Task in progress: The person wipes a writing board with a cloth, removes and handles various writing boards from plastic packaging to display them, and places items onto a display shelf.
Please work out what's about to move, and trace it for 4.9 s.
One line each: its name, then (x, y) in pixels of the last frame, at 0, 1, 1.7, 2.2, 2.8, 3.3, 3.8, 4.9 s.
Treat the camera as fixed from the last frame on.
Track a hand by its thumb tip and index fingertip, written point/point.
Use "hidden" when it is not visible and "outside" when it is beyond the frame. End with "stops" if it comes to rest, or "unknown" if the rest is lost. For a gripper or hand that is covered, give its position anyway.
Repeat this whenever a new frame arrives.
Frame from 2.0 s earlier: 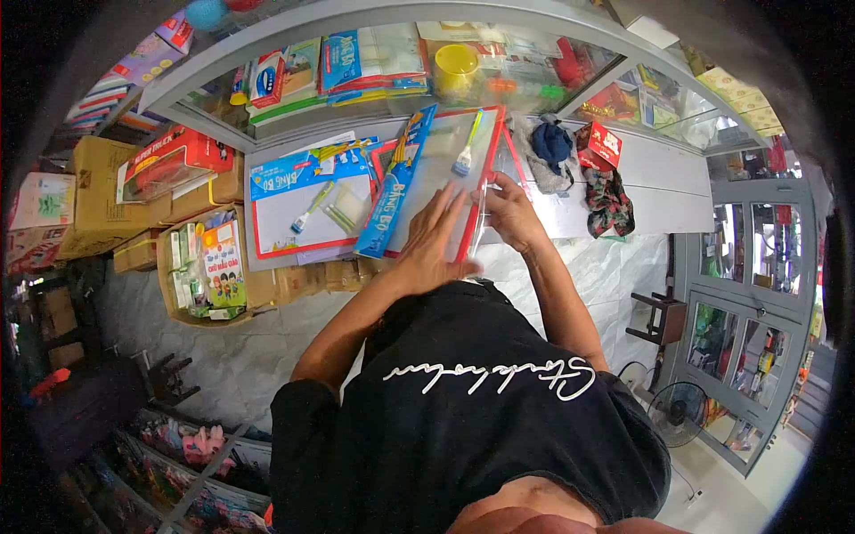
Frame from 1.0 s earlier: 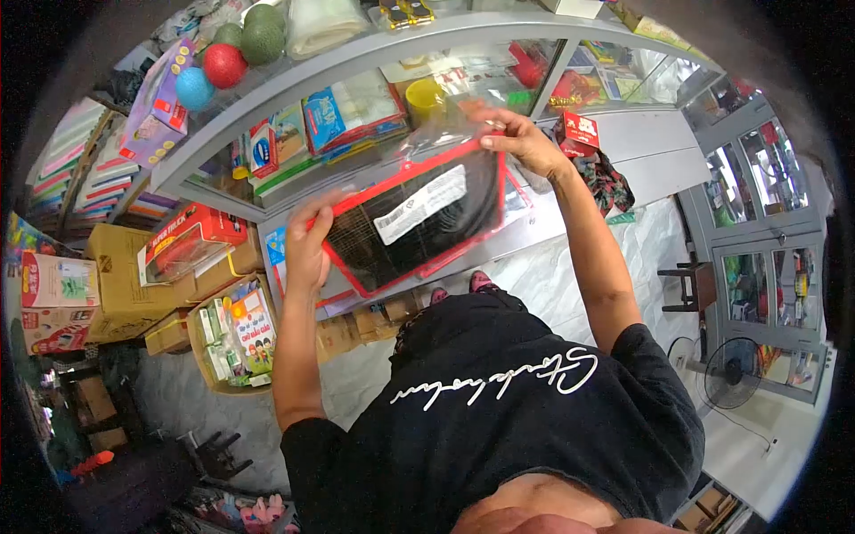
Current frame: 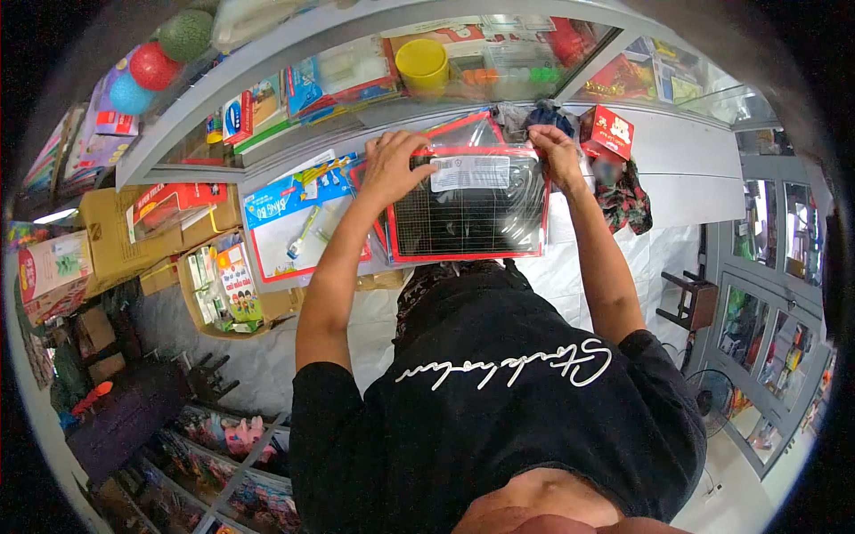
red-framed writing board in plastic packaging: (468, 203) (434, 206) (433, 204) (431, 202) (437, 205) (432, 206) (431, 204) (437, 208)
left hand: (433, 168)/(426, 146) (369, 150)/(373, 148) (367, 154)/(376, 149) (370, 149)/(379, 138) (440, 167)/(450, 158) (438, 174)/(447, 163) (393, 198)/(388, 154) (385, 161)/(360, 141)
right hand: (533, 133)/(530, 130) (521, 156)/(519, 153) (528, 166)/(528, 165) (530, 172)/(530, 167) (542, 173)/(539, 163) (454, 189)/(465, 161) (498, 195)/(525, 173) (532, 177)/(536, 175)

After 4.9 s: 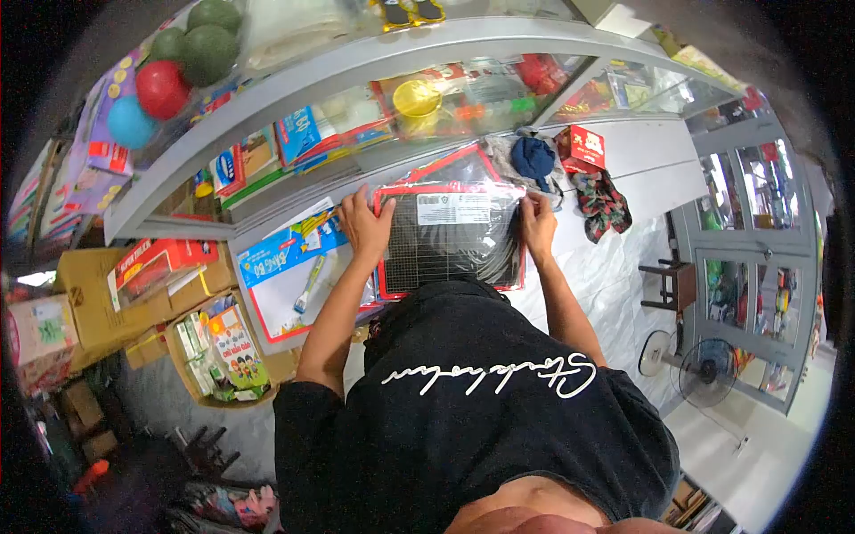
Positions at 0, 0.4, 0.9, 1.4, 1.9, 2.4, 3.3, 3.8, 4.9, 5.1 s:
red-framed writing board in plastic packaging: (450, 240) (440, 263) (401, 332) (323, 329) (291, 292) (293, 283) (312, 311) stops
red-framed writing board in plastic packaging: (457, 168) (457, 168) (457, 168) (457, 168) (457, 168) (457, 168) (440, 222) (453, 222) (457, 199) (473, 211)
left hand: (389, 202)/(363, 184) (379, 201)/(367, 194) (358, 279)/(366, 269) (257, 337)/(259, 331) (225, 281)/(230, 272) (250, 266)/(228, 262) (405, 253)/(375, 231) (413, 269)/(384, 236) (328, 170)/(321, 160) (366, 164)/(366, 159)
right hand: (527, 200)/(529, 198) (534, 193)/(522, 196) (510, 181)/(502, 191) (421, 286)/(408, 272) (437, 274)/(428, 265) (525, 233)/(527, 226) (515, 213)/(518, 216) (538, 205)/(531, 192) (602, 158)/(593, 150) (589, 164)/(580, 169)

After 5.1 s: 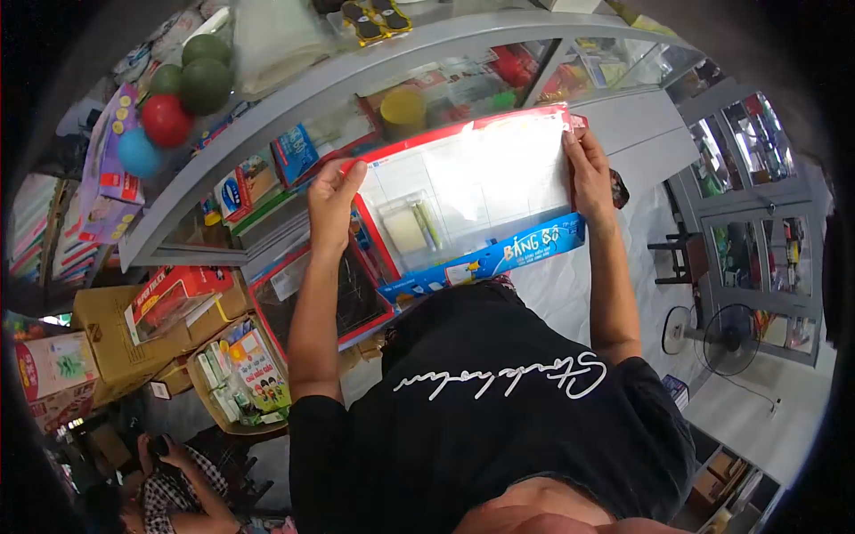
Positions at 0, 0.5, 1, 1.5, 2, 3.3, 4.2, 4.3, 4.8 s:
red-framed writing board in plastic packaging: (468, 200) (484, 229) (483, 219) (394, 256) (296, 315) (334, 256) stops
left hand: (362, 168)/(361, 165) (399, 197)/(411, 191) (375, 191)/(423, 199) (409, 292)/(416, 275) (316, 328)/(328, 321) (295, 137)/(301, 139) (290, 127)/(290, 129) (293, 125)/(298, 127) (306, 120)/(314, 119)
right hand: (569, 138)/(562, 145) (566, 181)/(559, 185) (567, 213)/(549, 212) (504, 221)/(488, 220) (387, 275)/(376, 254) (476, 245)/(472, 239) stops

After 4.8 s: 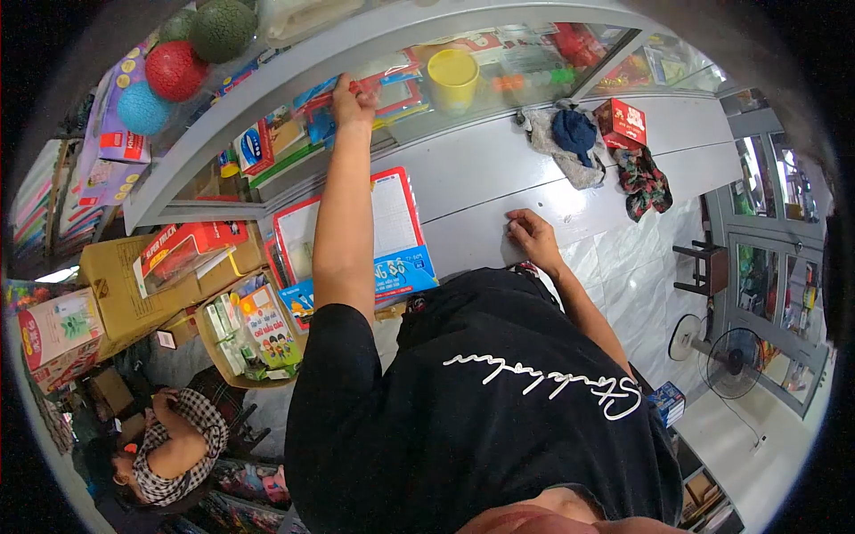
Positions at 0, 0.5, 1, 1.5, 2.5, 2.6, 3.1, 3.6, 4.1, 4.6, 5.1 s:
red-framed writing board in plastic packaging: (358, 80) (311, 91) (284, 183) (329, 263) (349, 246) (351, 246) (314, 257) stops
red-framed writing board in plastic packaging: (391, 96) (391, 96) (391, 96) (391, 96) (391, 96) (391, 96) (346, 109) (332, 102) (344, 92) (296, 115) (298, 186)
left hand: (342, 71)/(351, 69) (266, 81)/(280, 71) (227, 245)/(227, 228) (261, 330)/(257, 308) (309, 167)/(297, 157) (323, 148)/(313, 149) (321, 128)/(324, 137) (311, 116)/(314, 121) (332, 90)/(336, 87) (235, 132)/(242, 118) (219, 243)/(229, 222)
right hand: (513, 225)/(509, 218) (513, 224)/(509, 218) (511, 225)/(504, 218) (434, 195)/(414, 203) (425, 242)/(423, 212) (431, 243)/(429, 212) (443, 244)/(437, 233) (445, 242)/(440, 234) (459, 236)/(455, 230) (595, 293)/(591, 277) (581, 155)/(587, 126)

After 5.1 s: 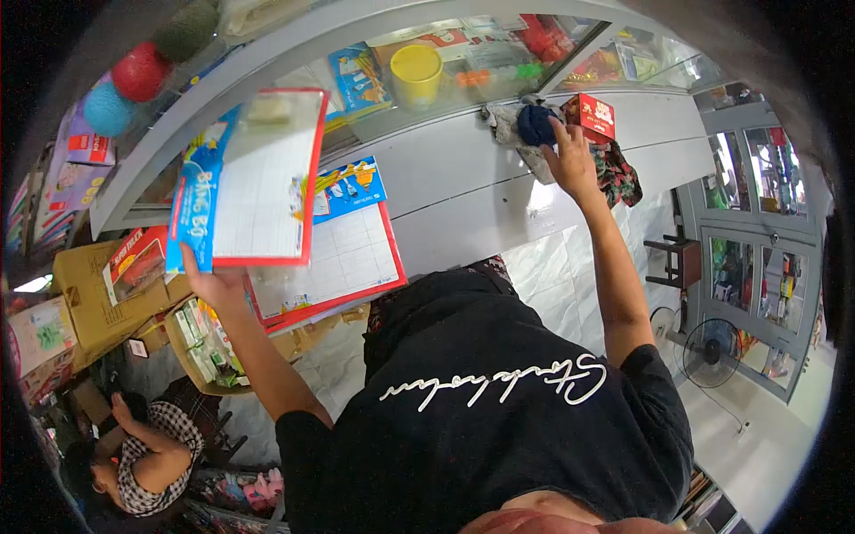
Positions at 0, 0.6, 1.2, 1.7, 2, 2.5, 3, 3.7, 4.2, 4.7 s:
red-framed writing board in plastic packaging: (251, 184) (330, 256) (407, 209) (407, 204) (405, 200) (407, 199) (429, 199) (417, 223) (341, 257) (298, 248)
dark blue cloth: (537, 125) (540, 134) (415, 205) (464, 220) (506, 200) (435, 165) (404, 173) (526, 198) (463, 227) (511, 167)
left hand: (181, 246)/(191, 225) (244, 291)/(259, 269) (326, 199)/(362, 191) (328, 198)/(364, 194) (326, 195)/(364, 190) (338, 195)/(365, 191) (365, 205)/(373, 192) (338, 211)/(354, 196) (261, 235)/(263, 226) (224, 234)/(222, 233)
right hand: (547, 149)/(553, 120) (556, 126)/(552, 123) (418, 243)/(418, 228) (467, 251)/(458, 226) (497, 215)/(504, 197) (430, 209)/(427, 183) (409, 189)/(413, 163) (525, 166)/(520, 153) (446, 211)/(448, 192) (500, 164)/(517, 139)

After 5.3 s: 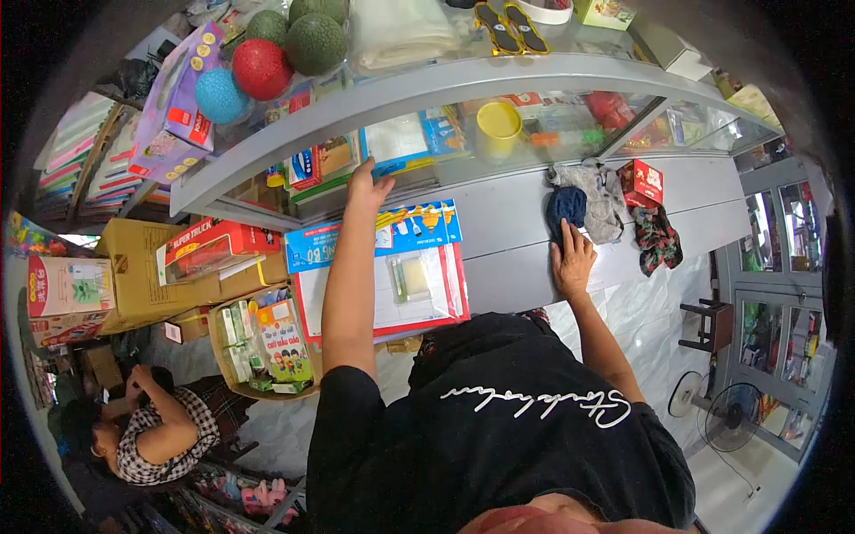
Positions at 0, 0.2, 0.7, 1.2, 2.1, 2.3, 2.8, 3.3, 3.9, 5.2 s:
blue-framed writing board in plastic packaging: (412, 138) (412, 140) (411, 134) (414, 132) (364, 137) (349, 146) (325, 234) (394, 264) (436, 284) (454, 268)
dark blue cloth: (566, 210) (566, 210) (566, 210) (566, 210) (566, 210) (566, 210) (560, 206) (577, 212) (575, 212) (481, 194)
left hand: (371, 155)/(370, 158) (374, 155)/(372, 161) (376, 136)/(375, 138) (420, 131)/(411, 129) (312, 123)/(320, 115) (287, 149)/(294, 141) (241, 271)/(252, 256) (302, 288)/(309, 277) (347, 284)/(357, 273) (393, 256)/(401, 242)

